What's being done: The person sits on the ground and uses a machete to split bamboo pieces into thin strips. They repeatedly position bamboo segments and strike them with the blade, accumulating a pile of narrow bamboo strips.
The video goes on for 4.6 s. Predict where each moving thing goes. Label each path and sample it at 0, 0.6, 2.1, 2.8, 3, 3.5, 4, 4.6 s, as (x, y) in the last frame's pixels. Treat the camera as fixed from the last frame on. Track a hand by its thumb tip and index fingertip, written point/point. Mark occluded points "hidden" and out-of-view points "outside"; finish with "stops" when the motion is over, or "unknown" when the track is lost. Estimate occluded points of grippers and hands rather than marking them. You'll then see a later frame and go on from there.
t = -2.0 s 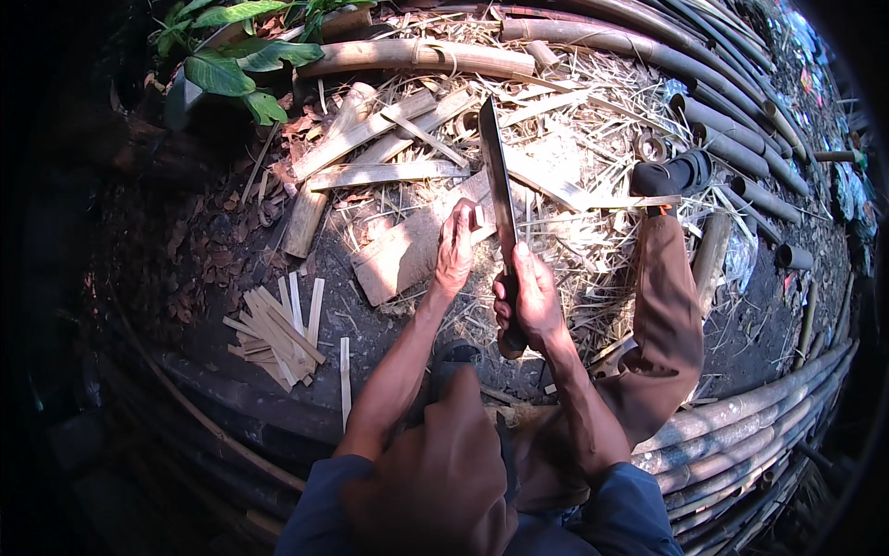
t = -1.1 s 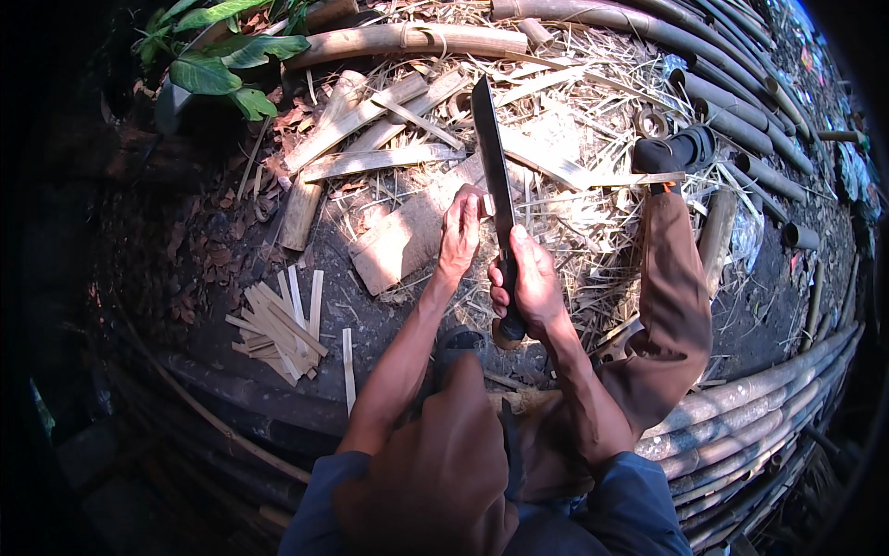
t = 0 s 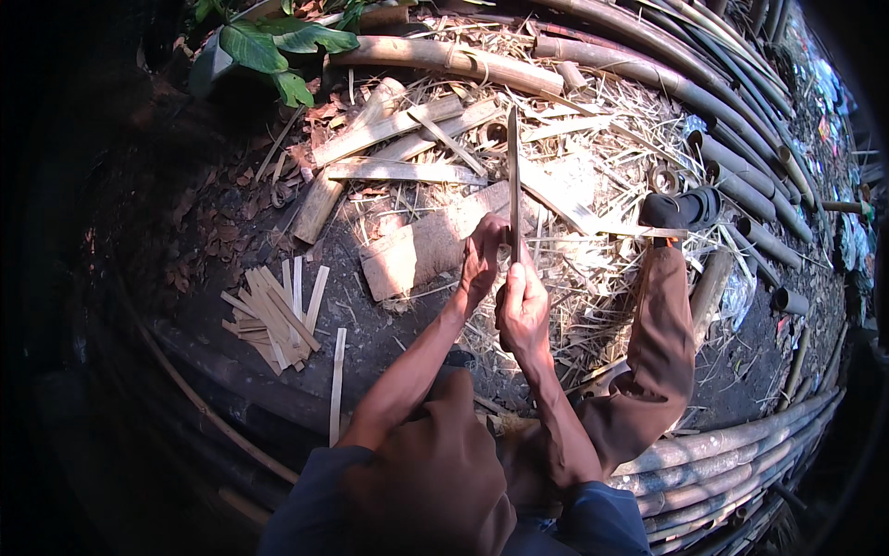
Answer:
machete with dark handle: (515, 220) (463, 195) (479, 248) (463, 259) (471, 258) (482, 259) (471, 266) (474, 268)
flat pale bamboo strip: (506, 239) (467, 239) (481, 228) (444, 235) (460, 230) (482, 240) (460, 228) (449, 242)
left hand: (498, 228)/(510, 234) (397, 263)/(411, 252) (413, 260)/(428, 279) (443, 215)/(446, 237) (465, 212)/(462, 233) (508, 221)/(491, 238) (473, 213)/(471, 237) (381, 218)/(371, 216)
right hand: (514, 264)/(514, 238) (481, 288)/(491, 240) (487, 277)/(483, 293) (462, 305)/(467, 300) (464, 300)/(471, 296) (471, 302)/(475, 301) (465, 304)/(470, 301) (470, 310)/(475, 307)

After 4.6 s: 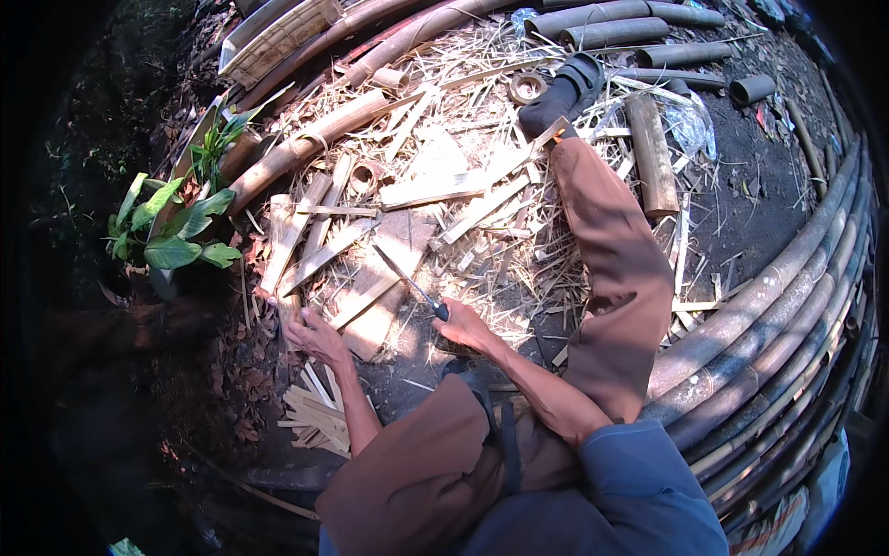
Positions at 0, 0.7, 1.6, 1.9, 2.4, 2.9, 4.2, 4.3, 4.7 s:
machete with dark handle: (415, 289) (434, 285) (375, 317) (380, 304) (403, 293) (395, 301) (409, 289) (413, 290) (429, 288)
flat pale bamboo strip: (378, 285) (358, 254) (356, 291) (355, 286) (355, 291) (356, 286) (358, 292) (356, 293) (366, 280)
left hand: (313, 307)/(311, 309) (326, 289)/(329, 289) (321, 307)/(334, 311) (322, 311)/(337, 309) (326, 301)/(339, 303) (329, 294)/(342, 301) (323, 309)/(339, 305) (323, 307)/(339, 302) (328, 294)/(343, 295)
right hand: (434, 324)/(441, 318) (446, 320)/(457, 317) (412, 333)/(428, 333) (409, 339)/(422, 336) (423, 320)/(438, 323) (434, 319)/(449, 322) (420, 327)/(439, 327) (427, 315)/(445, 320) (441, 313)/(453, 319)

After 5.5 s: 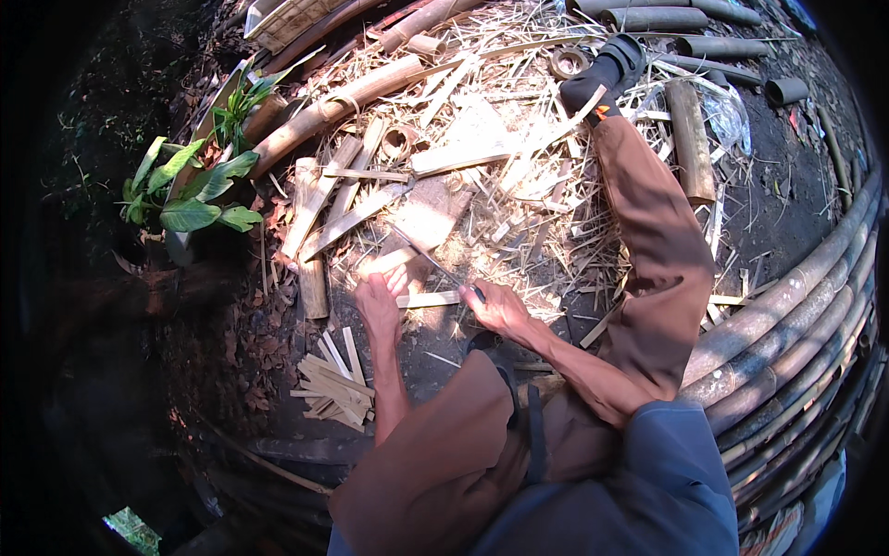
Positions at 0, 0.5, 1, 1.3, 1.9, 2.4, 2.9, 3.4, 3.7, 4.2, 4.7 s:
machete with dark handle: (442, 268) (449, 264) (471, 258) (470, 249) (468, 259) (468, 259) (468, 259) (468, 259) (469, 257) (458, 256) (395, 226)
flat pale bamboo strip: (389, 263) (390, 253) (397, 242) (375, 246) (382, 287) (378, 273) (402, 290) (314, 377) stops
flat pale bamboo strip: (428, 299) (428, 299) (428, 299) (428, 299) (428, 299) (428, 299) (428, 299) (428, 299) (430, 294) (395, 251) (433, 225)
left hand: (381, 271)/(393, 265) (381, 260)/(397, 258) (382, 253)/(393, 248) (386, 238)/(395, 233) (393, 261)/(399, 257) (401, 259)/(409, 235) (407, 257)/(427, 248) (325, 338)/(315, 342) (385, 295)/(371, 299) (356, 256)/(352, 242) (427, 227)/(422, 221)
right hand: (468, 287)/(485, 298) (474, 288)/(486, 295) (486, 281)/(491, 290) (484, 268)/(492, 248) (485, 217)/(486, 226) (455, 293)/(457, 312) (456, 315)/(470, 336) (510, 284)/(517, 263) (516, 298)/(521, 270) (498, 291)/(507, 271) (456, 252)/(454, 225)

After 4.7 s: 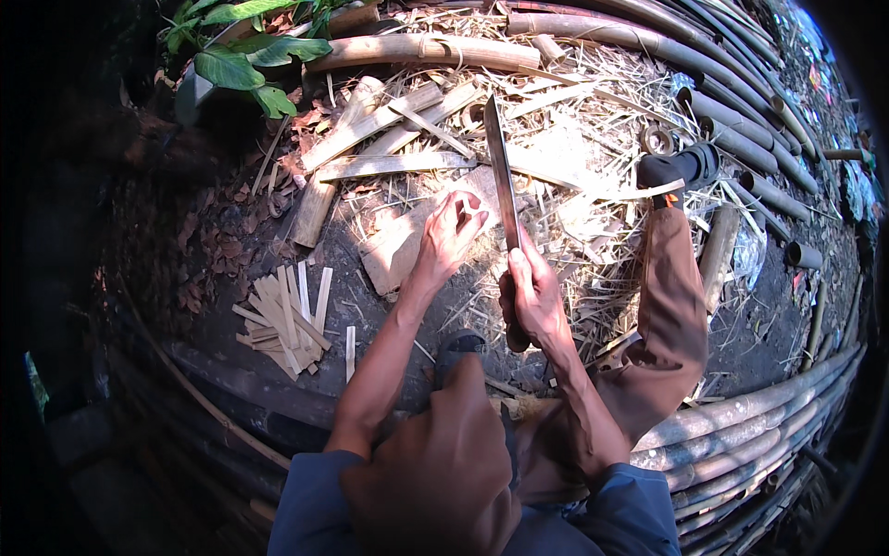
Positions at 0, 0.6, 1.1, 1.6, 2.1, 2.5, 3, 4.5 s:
machete with dark handle: (506, 211) (493, 215) (492, 211) (485, 195) (488, 188) (484, 168) (476, 191) (480, 226)
flat pale bamboo strip: (471, 213) (486, 221) (485, 220) (496, 218) (503, 212) (479, 204) (474, 214) (456, 205)
left hand: (481, 215)/(478, 207) (483, 231)/(486, 205) (486, 227)/(492, 208) (485, 224)/(496, 202) (500, 238)/(488, 198) (445, 281)/(426, 254) (443, 296)/(436, 279) (464, 220)/(453, 241)
right hand: (511, 256)/(512, 228) (510, 247)/(500, 268) (508, 248)/(496, 263) (510, 252)/(506, 228) (514, 251)/(511, 224) (508, 251)/(506, 225) (490, 234)/(503, 206) (474, 259)/(486, 257)

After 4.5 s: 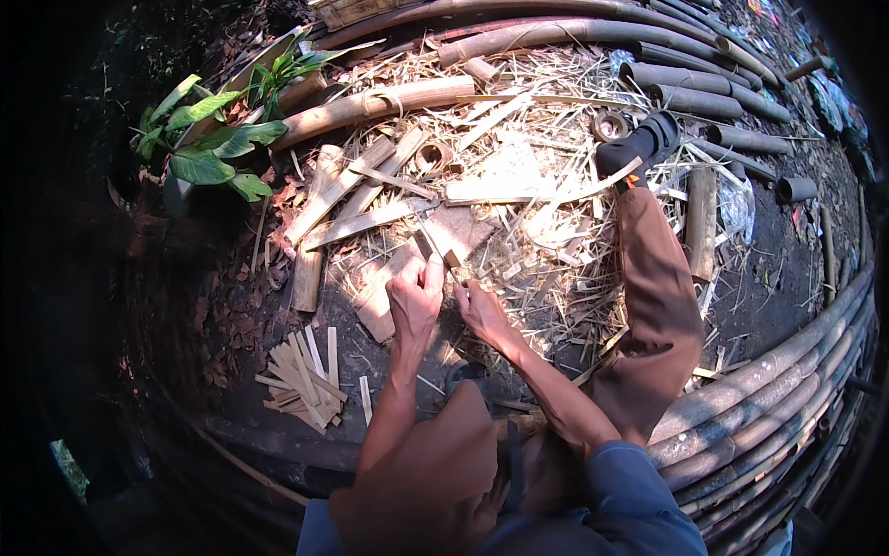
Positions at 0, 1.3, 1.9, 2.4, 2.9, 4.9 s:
machete with dark handle: (446, 263) (458, 276) (462, 300) (470, 280) (410, 303) (473, 291)
flat pale bamboo strip: (426, 247) (408, 260) (390, 283) (409, 275) (412, 265) (413, 274)
left hand: (431, 261)/(427, 282) (361, 258)/(373, 275) (504, 217)/(504, 199) (388, 299)/(393, 291) (367, 274)/(387, 284) (369, 266)/(375, 267)
right hand: (457, 293)/(470, 288) (466, 320)/(474, 318) (473, 341)/(481, 335) (480, 330)/(492, 332) (452, 338)/(465, 333) (482, 323)/(489, 330)

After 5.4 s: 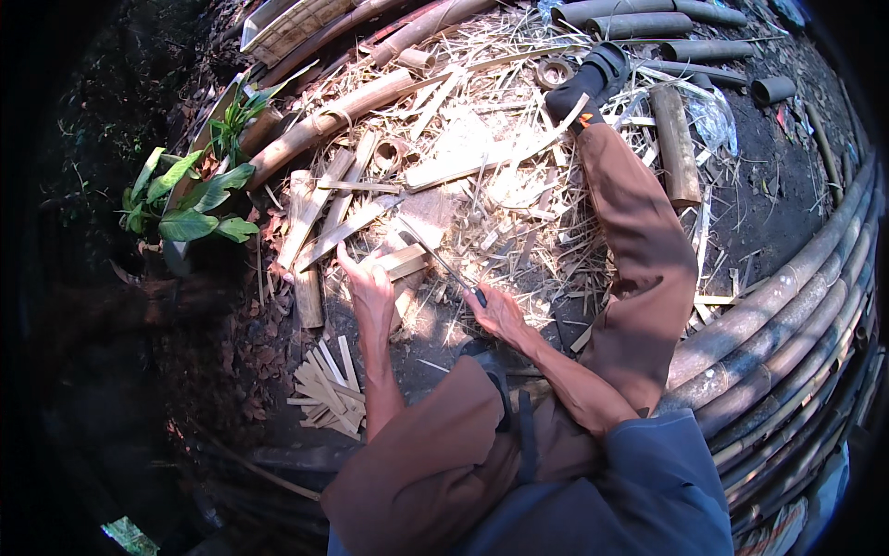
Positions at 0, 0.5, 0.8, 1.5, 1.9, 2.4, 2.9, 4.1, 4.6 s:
machete with dark handle: (447, 265) (450, 254) (446, 270) (451, 266) (430, 284) (461, 262) (413, 277) (432, 271) (469, 250)
flat pale bamboo strip: (396, 260) (398, 254) (405, 273) (392, 263) (391, 263) (395, 253) (382, 252) (391, 250) (367, 282)
left hand: (378, 263)/(349, 242) (399, 267)/(391, 263) (403, 293)/(388, 288) (371, 280)/(381, 273) (373, 280)/(382, 274) (364, 259)/(354, 240) (357, 260)/(363, 260) (372, 257)/(374, 252) (364, 290)/(356, 270)
right hand: (470, 292)/(486, 302) (472, 287)/(486, 293) (467, 297)/(483, 301) (459, 298)/(472, 308) (459, 300)/(471, 306) (480, 286)/(483, 308) (445, 304)/(458, 305) (465, 290)/(478, 296) (487, 276)/(497, 292)

